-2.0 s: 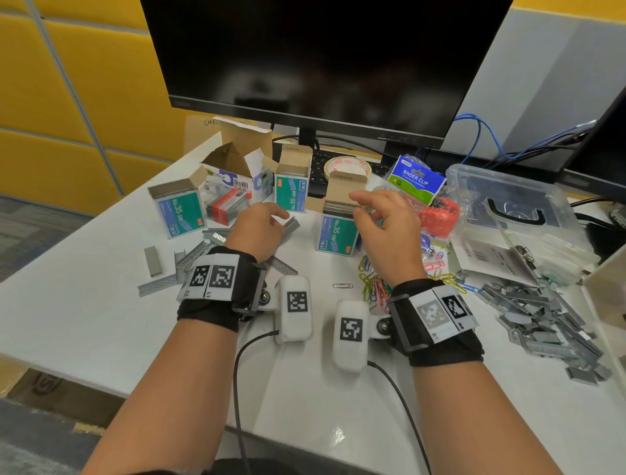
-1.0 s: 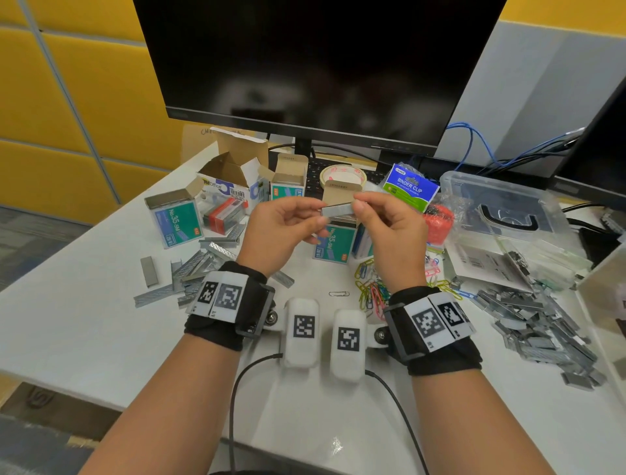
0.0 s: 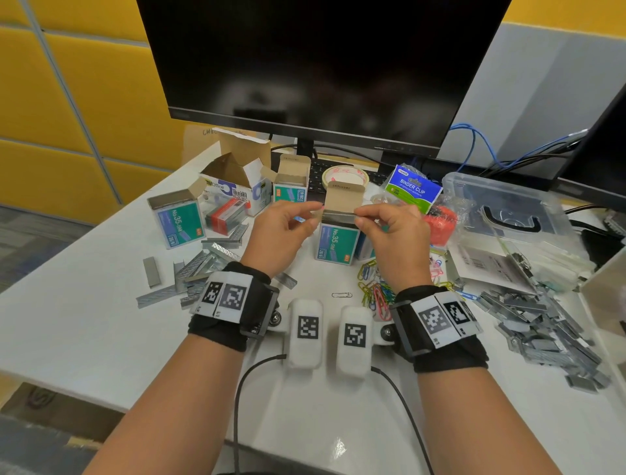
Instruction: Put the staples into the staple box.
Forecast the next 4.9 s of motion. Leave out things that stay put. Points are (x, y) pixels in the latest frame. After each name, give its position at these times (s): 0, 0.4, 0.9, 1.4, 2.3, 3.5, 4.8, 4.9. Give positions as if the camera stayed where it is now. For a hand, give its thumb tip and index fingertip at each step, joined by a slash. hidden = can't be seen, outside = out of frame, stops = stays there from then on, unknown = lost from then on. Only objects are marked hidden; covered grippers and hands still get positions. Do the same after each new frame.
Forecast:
left hand: (315, 215)/(321, 197) (319, 222)/(322, 202) (321, 230)/(326, 211) (326, 236)/(330, 229) (273, 239)/(300, 228) (247, 245)/(260, 240) (295, 193)/(306, 186) (299, 193)/(305, 191)
right hand: (361, 216)/(356, 206) (359, 217)/(354, 209) (369, 209)/(362, 202) (356, 215)/(352, 213) (348, 219)/(341, 219) (350, 211)/(346, 217) (365, 210)/(358, 212) (365, 210)/(358, 212)

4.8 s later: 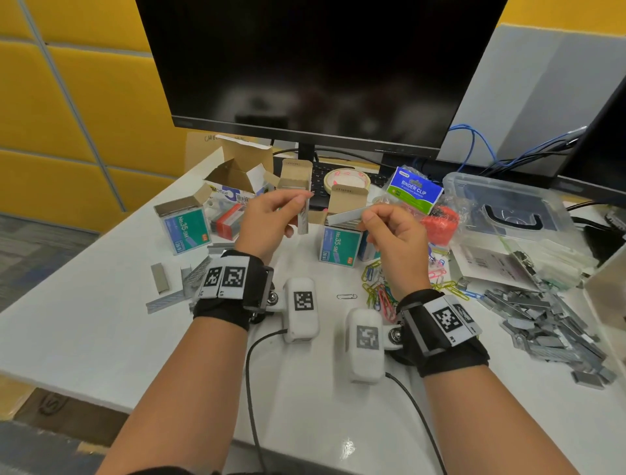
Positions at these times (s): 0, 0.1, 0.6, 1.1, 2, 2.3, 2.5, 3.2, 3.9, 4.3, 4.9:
silver staple strip: (345, 216) (345, 215) (354, 205) (348, 210) (347, 208) (349, 204) (347, 207) (347, 218) (341, 217) (341, 219) hidden
silver staple strip: (303, 215) (311, 214) (325, 204) (338, 209) (345, 209) (347, 205) (345, 208) (346, 220) (341, 219) (341, 221) hidden
left hand: (299, 197)/(310, 190) (303, 197)/(309, 194) (310, 195)/(314, 192) (332, 210)/(333, 197) (327, 207)/(335, 190) (323, 200)/(338, 187) (324, 203)/(337, 193) (330, 219)/(323, 213) (328, 223)/(325, 216) (330, 215)/(321, 227) (325, 217)/(324, 209)
right hand: (368, 212)/(362, 214) (368, 212)/(362, 214) (378, 205)/(371, 211) (367, 210)/(362, 219) (365, 214)/(367, 191) (368, 213)/(372, 191) (367, 214)/(369, 192) (369, 215)/(363, 204) (361, 221)/(354, 213) (359, 224)/(353, 215) (393, 212)/(390, 190)

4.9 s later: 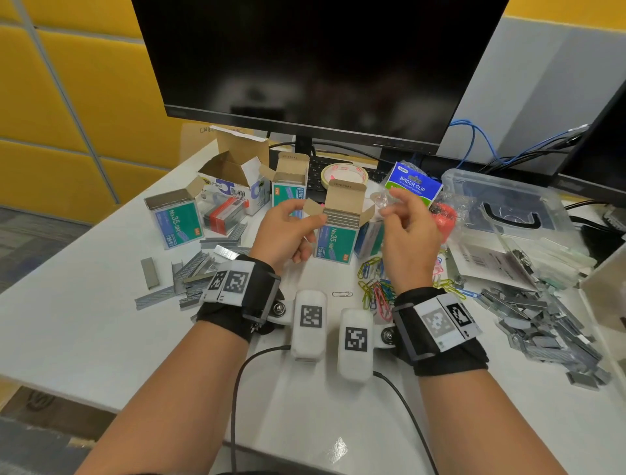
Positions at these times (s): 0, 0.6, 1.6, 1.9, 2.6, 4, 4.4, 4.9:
teal staple box with side flaps: (177, 220) (177, 220) (177, 220) (177, 220) (177, 220) (181, 203) (248, 192) (317, 249)
left hand: (320, 212)/(319, 205) (325, 204)/(336, 211) (323, 220)/(333, 211) (328, 219)/(327, 207) (320, 223)/(316, 205) (199, 212)/(140, 183) (263, 200)/(222, 142) (332, 266)/(296, 190)
right hand: (390, 208)/(388, 186) (360, 212)/(359, 198) (347, 219)/(338, 203) (347, 213)/(343, 203) (347, 218)/(341, 211) (347, 224)/(340, 218) (347, 225)/(341, 217) (349, 234)/(339, 215)

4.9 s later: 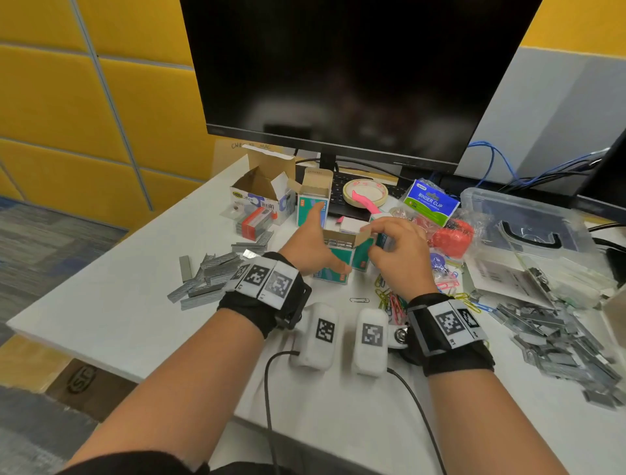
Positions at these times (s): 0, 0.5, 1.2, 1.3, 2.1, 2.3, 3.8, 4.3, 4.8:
silver staple strip: hidden hidden (273, 257) (274, 257) (331, 245) (343, 230) (355, 222) stops
silver staple strip: hidden hidden hidden hidden hidden hidden (334, 222) (347, 226) (349, 224)
left hand: (351, 273)/(320, 202) (250, 241)/(255, 211) (276, 265)/(272, 257) (278, 260)/(268, 257) (338, 233)/(339, 238) (276, 221)/(281, 219) (328, 229)/(347, 208) (338, 228)/(353, 204) (336, 225)/(342, 211)
right hand: (368, 244)/(359, 226) (356, 251)/(342, 237) (356, 250)/(343, 232) (356, 250)/(343, 232) (341, 244)/(339, 224) (353, 232)/(351, 225) (369, 222)/(368, 209) (362, 222)/(361, 204) (365, 222)/(366, 207)

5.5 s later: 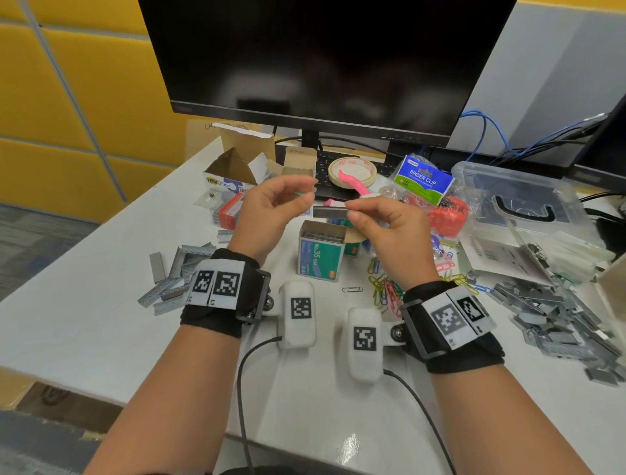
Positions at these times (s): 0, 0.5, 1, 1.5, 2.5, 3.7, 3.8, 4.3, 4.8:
silver staple strip: (331, 211) (325, 223) (326, 222) (329, 227) (321, 226) hidden hidden hidden hidden
silver staple strip: (330, 213) (323, 224) (324, 223) (328, 228) (320, 228) hidden hidden hidden hidden
silver staple strip: hidden hidden hidden hidden hidden hidden hidden (306, 199) (336, 196)
left hand: (310, 193)/(315, 176) (321, 225)/(324, 214) (320, 226)/(322, 209) (324, 222)/(325, 214) (256, 198)/(263, 193) (272, 252)/(270, 246) (271, 249)/(270, 246) (290, 184)/(292, 184) (263, 214)/(268, 199)
right hand: (355, 209)/(346, 200) (338, 219)/(335, 216) (340, 219)/(335, 213) (341, 221)/(335, 221) (344, 218)/(330, 222) (344, 217)/(330, 211) (344, 218)/(330, 211) (334, 215)/(334, 193) (343, 207)/(341, 191)

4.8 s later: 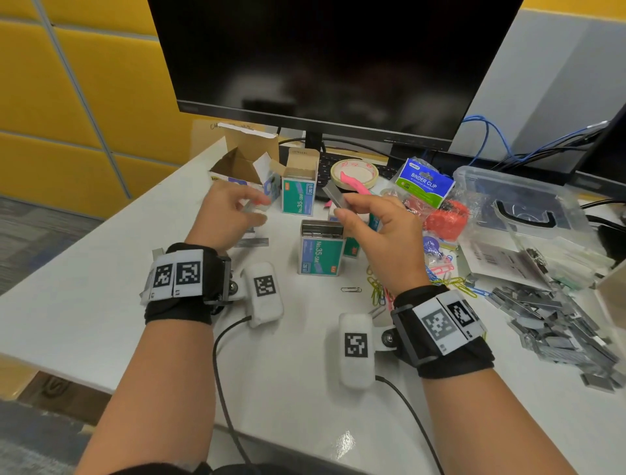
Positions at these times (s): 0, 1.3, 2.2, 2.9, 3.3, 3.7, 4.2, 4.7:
silver staple strip: (336, 196) (333, 199) (321, 212) (331, 211) (340, 203) (340, 196) (326, 222) (324, 225)
silver staple strip: hidden (322, 197) (318, 213) (330, 212) (339, 204) (339, 198) (325, 223) (323, 226)
left hand: (265, 213)/(270, 199) (309, 191)/(319, 186) (322, 214)/(326, 169) (334, 230)/(321, 167) (331, 255)/(328, 214) (324, 263)/(319, 217) (331, 255)/(323, 227) (330, 259)/(320, 232)
right hand: (343, 208)/(342, 192) (346, 207)/(340, 190) (347, 213)/(334, 194) (347, 212)/(342, 202) (356, 206)/(353, 193) (356, 205)/(356, 186) (344, 221)/(335, 214) (341, 223)/(335, 221)

